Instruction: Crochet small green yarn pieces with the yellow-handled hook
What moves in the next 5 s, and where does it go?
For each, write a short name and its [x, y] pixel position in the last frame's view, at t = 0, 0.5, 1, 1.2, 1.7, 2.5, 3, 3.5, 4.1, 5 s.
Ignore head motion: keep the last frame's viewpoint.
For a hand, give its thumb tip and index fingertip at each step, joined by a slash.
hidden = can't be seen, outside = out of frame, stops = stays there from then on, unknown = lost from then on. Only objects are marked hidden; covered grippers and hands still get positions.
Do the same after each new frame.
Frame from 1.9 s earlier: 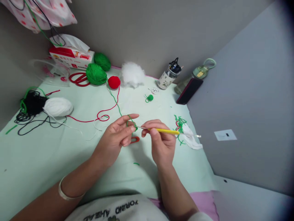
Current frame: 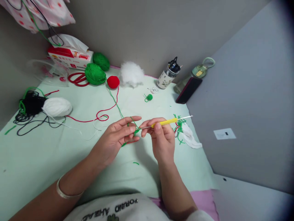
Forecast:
yellow-handled crochet hook: [165, 122] [167, 126] [159, 136] [164, 129] [162, 144] [165, 129] [166, 128] [166, 124] [169, 136] [166, 150]
right hand: [156, 124]/[147, 126] [152, 126]/[144, 125] [145, 129]/[138, 125] [149, 126]/[143, 125] [146, 135]/[140, 130] [148, 127]/[141, 125] [151, 126]/[145, 125] [155, 124]/[147, 124] [152, 132]/[144, 129] [145, 137]/[138, 134]

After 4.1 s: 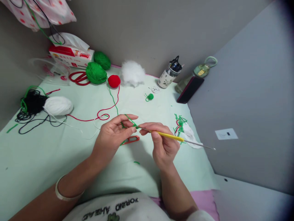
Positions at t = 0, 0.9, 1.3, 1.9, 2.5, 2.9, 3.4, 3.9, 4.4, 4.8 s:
yellow-handled crochet hook: [170, 136] [168, 150] [189, 136] [149, 135] [177, 81] [173, 86] [177, 92] [170, 98] [168, 98] [167, 97]
small green crochet piece: [136, 127] [135, 127] [143, 114] [134, 95] [130, 98] [126, 94] [132, 101] [133, 100] [131, 101] [135, 101]
left hand: [138, 127]/[137, 118] [138, 129]/[140, 114] [147, 112]/[147, 93] [137, 89]/[137, 78] [132, 95]/[136, 83] [127, 88]/[132, 82] [136, 99]/[141, 88] [136, 98]/[138, 90] [134, 95]/[132, 84] [136, 96]/[136, 87]
right hand: [153, 132]/[145, 129] [146, 136]/[139, 134] [159, 120]/[149, 115] [140, 110]/[126, 94] [154, 83]/[142, 84] [138, 86]/[125, 79] [159, 90]/[150, 93] [145, 97]/[138, 92] [147, 97]/[138, 95] [150, 94]/[142, 93]

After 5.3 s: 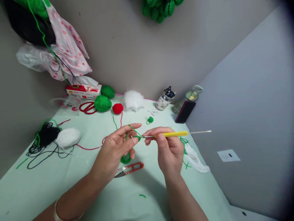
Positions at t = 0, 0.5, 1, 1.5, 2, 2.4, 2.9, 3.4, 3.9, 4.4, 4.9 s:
yellow-handled crochet hook: [172, 134] [155, 170] [167, 148] [167, 140] [167, 140] [167, 139] [172, 146] [176, 142] [172, 142] [171, 133] [171, 151]
right hand: [158, 134]/[150, 135] [142, 147]/[134, 143] [146, 140]/[139, 137] [153, 134]/[146, 135] [150, 135]/[144, 134] [151, 136]/[145, 136] [155, 141]/[146, 141] [157, 138]/[149, 137] [151, 138]/[144, 136] [160, 133]/[151, 136] [151, 141]/[143, 139]

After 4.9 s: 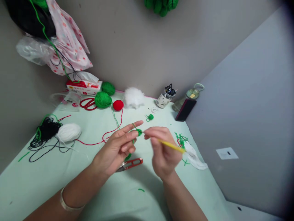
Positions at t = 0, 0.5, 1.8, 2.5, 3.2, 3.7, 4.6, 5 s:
yellow-handled crochet hook: [171, 145] [153, 155] [169, 136] [171, 131] [176, 138] [165, 145] [168, 153] [175, 134]
right hand: [151, 136]/[143, 133] [145, 137]/[138, 132] [154, 132]/[146, 132] [155, 130]/[147, 130] [155, 134]/[147, 131] [148, 136]/[141, 132] [150, 143]/[142, 139] [160, 131]/[151, 131]

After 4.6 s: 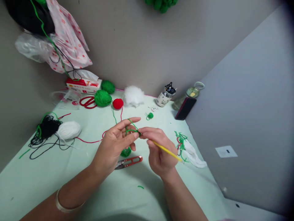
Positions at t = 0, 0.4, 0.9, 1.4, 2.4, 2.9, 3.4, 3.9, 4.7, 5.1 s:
yellow-handled crochet hook: [167, 151] [175, 132] [155, 155] [164, 142] [173, 126] [169, 164] [170, 162] [164, 163] [163, 166] [163, 169]
small green crochet piece: [139, 133] [139, 133] [134, 129] [131, 128] [138, 134] [139, 134] [139, 133] [138, 133] [135, 130] [137, 132]
left hand: [141, 131]/[141, 119] [140, 130]/[140, 121] [136, 127]/[136, 119] [135, 125]/[137, 118] [139, 130]/[139, 118] [140, 130]/[139, 119] [139, 130]/[137, 119] [140, 130]/[137, 119] [132, 121]/[131, 116] [139, 130]/[137, 116]
right hand: [149, 141]/[141, 137] [160, 129]/[151, 129] [141, 139]/[132, 133] [147, 135]/[136, 132] [161, 127]/[152, 130] [148, 144]/[141, 141] [149, 144]/[140, 140] [146, 142]/[138, 138] [146, 143]/[138, 138] [145, 144]/[139, 138]

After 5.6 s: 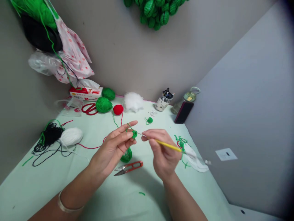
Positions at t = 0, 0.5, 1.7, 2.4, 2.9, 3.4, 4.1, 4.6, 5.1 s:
yellow-handled crochet hook: [168, 145] [165, 142] [171, 141] [173, 143] [174, 150] [170, 155] [172, 137] [171, 146] [157, 165]
small green crochet piece: [134, 134] [139, 138] [136, 139] [138, 138] [138, 138] [137, 138] [137, 138] [137, 137] [138, 136]
left hand: [136, 132]/[137, 122] [141, 134]/[138, 121] [137, 135]/[140, 126] [138, 136]/[139, 125] [139, 137]/[140, 125] [138, 138]/[138, 126] [138, 135]/[139, 126] stops
right hand: [149, 140]/[142, 136] [145, 139]/[138, 136] [155, 139]/[147, 137] [155, 140]/[148, 138] [153, 143]/[146, 139] [147, 145]/[140, 143] [158, 135]/[150, 135] [151, 141]/[144, 140] [142, 145]/[135, 141]

